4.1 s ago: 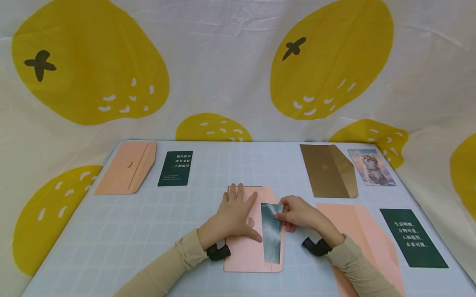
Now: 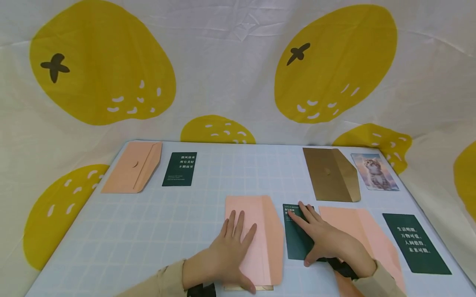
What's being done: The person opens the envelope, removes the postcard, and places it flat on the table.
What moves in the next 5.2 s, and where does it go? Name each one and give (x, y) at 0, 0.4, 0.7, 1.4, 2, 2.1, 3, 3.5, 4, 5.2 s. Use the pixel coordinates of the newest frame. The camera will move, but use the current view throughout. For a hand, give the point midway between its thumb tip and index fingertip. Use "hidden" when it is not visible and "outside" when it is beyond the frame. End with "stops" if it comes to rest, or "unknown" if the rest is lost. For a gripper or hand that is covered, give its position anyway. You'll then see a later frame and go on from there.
pink envelope: (254, 239) (252, 225) (248, 212) (245, 196) (242, 179) (242, 177) (241, 169) stops
dark green postcard: (301, 232) (300, 226) (297, 218) (289, 196) (284, 182) (283, 180) (281, 173) stops
left hand: (256, 259) (254, 243) (250, 226) (247, 207) (244, 188) (244, 186) (241, 179) unknown
right hand: (295, 240) (293, 233) (291, 224) (283, 201) (278, 186) (278, 184) (276, 175) (276, 177) (277, 178) (256, 228)

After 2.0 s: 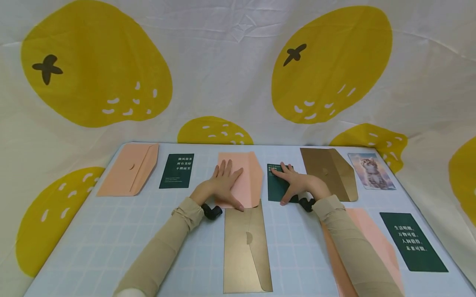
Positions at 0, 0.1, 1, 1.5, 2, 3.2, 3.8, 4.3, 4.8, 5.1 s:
pink envelope: (240, 180) (240, 178) (238, 171) stops
left hand: (242, 189) (242, 187) (239, 180) unknown
right hand: (276, 187) (276, 185) (274, 176) (274, 177) (275, 178) (255, 229) (252, 253) (261, 250) (274, 253) (272, 255)

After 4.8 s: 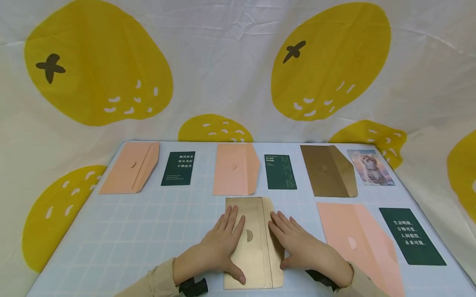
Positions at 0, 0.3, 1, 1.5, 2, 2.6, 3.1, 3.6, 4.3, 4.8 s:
white and teal postcard: hidden hidden hidden hidden hidden hidden hidden hidden (263, 255) (269, 241)
right hand: (274, 248) (273, 250) (269, 253) (270, 252) (269, 251) (258, 245) (258, 247) (258, 247) (260, 244) (267, 240)

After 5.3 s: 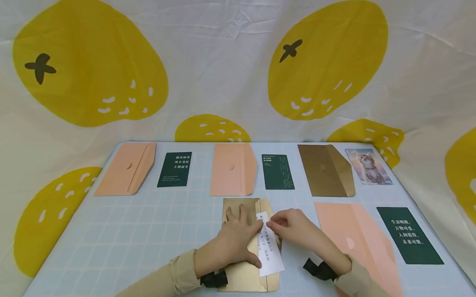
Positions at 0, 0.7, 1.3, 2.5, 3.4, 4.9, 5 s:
gold envelope: (249, 243) (249, 244) (249, 243) (249, 244) (243, 247) (231, 249) (231, 248)
white and teal postcard: (269, 243) (268, 243) (268, 242) (274, 242) (292, 237) stops
left hand: (261, 248) (261, 247) (261, 247) (259, 250) (252, 253) (247, 254) (247, 254)
right hand: (267, 229) (269, 226) (272, 236) (286, 240) (306, 237) stops

